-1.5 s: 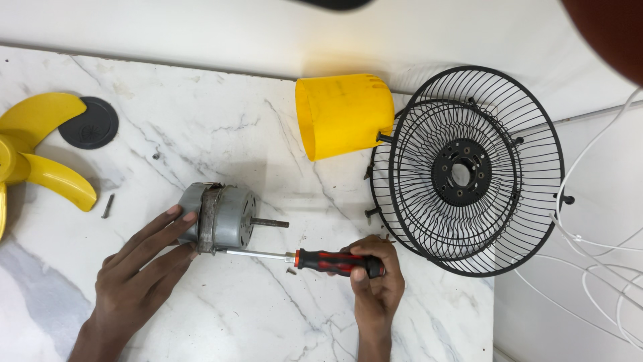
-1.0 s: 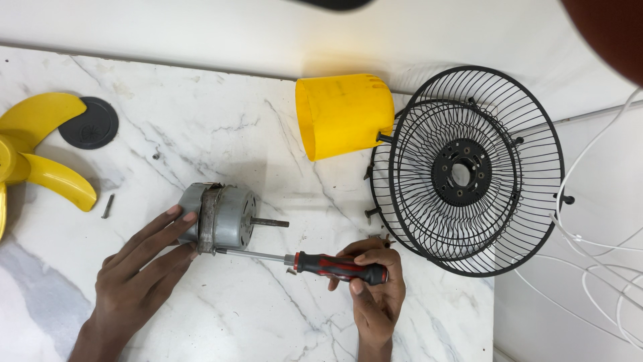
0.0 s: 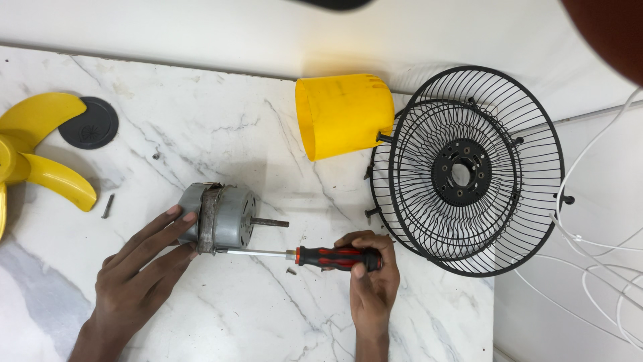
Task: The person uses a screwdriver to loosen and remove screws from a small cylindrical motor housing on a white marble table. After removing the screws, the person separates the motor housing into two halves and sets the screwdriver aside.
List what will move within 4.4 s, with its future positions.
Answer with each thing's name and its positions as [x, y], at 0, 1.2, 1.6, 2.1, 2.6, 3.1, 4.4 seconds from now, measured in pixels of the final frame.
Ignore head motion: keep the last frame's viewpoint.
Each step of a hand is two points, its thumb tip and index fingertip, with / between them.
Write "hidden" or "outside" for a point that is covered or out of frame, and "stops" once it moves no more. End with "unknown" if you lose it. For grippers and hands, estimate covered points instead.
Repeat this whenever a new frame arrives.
right hand: [354, 260]/[356, 242] [344, 277]/[355, 264] [343, 269]/[356, 253] [340, 262]/[351, 243] [345, 251]/[351, 243] [347, 255]/[350, 250] [343, 275]/[358, 255]

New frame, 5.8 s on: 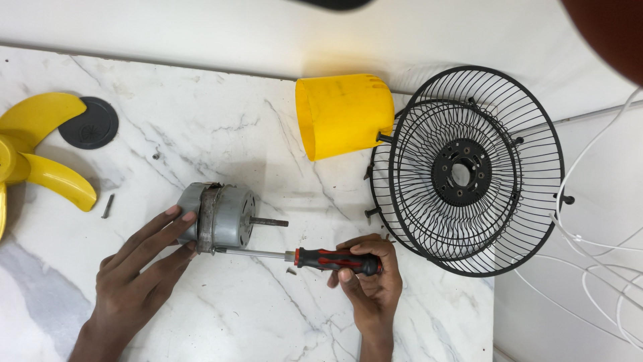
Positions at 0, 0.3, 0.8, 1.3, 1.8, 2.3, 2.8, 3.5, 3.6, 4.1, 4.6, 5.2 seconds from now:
right hand: [344, 269]/[355, 253] [342, 264]/[354, 246] [342, 270]/[354, 251] [340, 272]/[357, 253] [344, 266]/[353, 252] [341, 267]/[356, 246] [345, 262]/[354, 248] [336, 257]/[349, 244] [336, 260]/[349, 247] [338, 264]/[347, 251] [338, 264]/[348, 246] [341, 271]/[353, 253]

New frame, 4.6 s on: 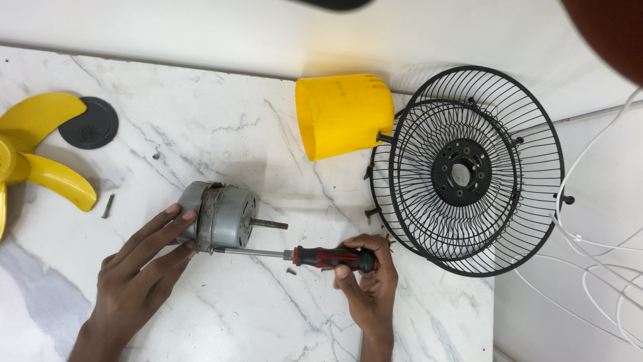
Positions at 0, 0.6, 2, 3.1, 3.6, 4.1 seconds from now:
right hand: [338, 264]/[348, 246] [341, 271]/[353, 253] [350, 281]/[356, 265] [349, 282]/[358, 257] [341, 277]/[361, 256] [344, 282]/[357, 266]

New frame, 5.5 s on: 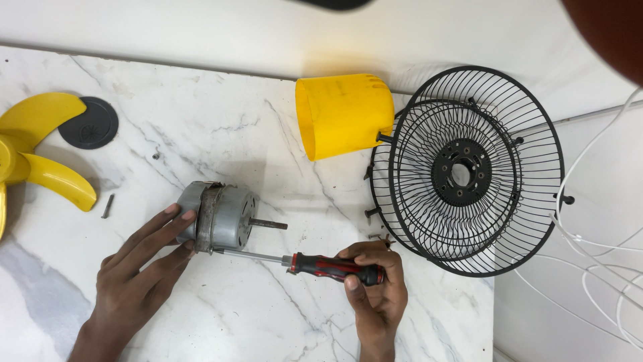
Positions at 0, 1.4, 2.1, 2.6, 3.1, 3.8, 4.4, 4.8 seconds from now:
right hand: [349, 272]/[358, 258] [340, 282]/[359, 283] [337, 272]/[348, 267] [334, 275]/[346, 272] [336, 278]/[346, 271] [334, 257]/[340, 245] [330, 270]/[341, 257] [337, 263]/[343, 256]

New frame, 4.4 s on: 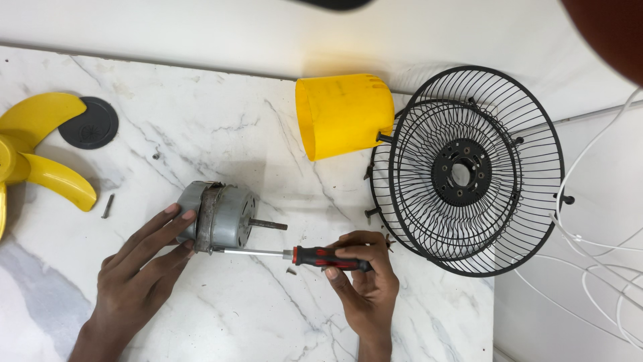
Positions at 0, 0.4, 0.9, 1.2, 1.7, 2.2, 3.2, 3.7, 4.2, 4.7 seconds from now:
right hand: [330, 270]/[341, 258] [337, 263]/[343, 256] [332, 254]/[337, 248] [334, 261]/[338, 251] [334, 269]/[341, 253] [339, 260]/[339, 250] [333, 259]/[338, 248] [337, 260]/[339, 247] [335, 251]/[334, 246] [339, 260]/[337, 252]

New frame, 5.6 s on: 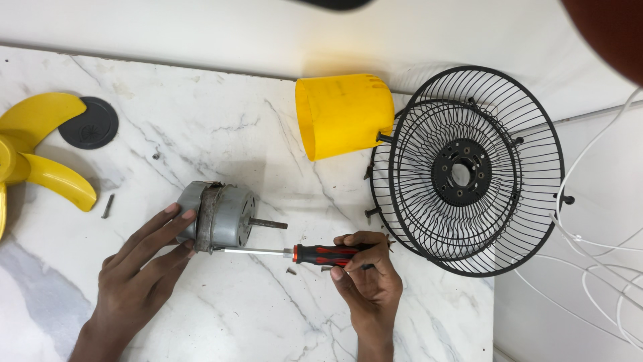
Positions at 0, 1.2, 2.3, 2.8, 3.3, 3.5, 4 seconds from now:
right hand: [332, 268]/[345, 265] [337, 273]/[345, 256] [336, 267]/[349, 249] [341, 261]/[350, 246] [342, 281]/[355, 261] [338, 265]/[349, 253] [343, 259]/[350, 248]

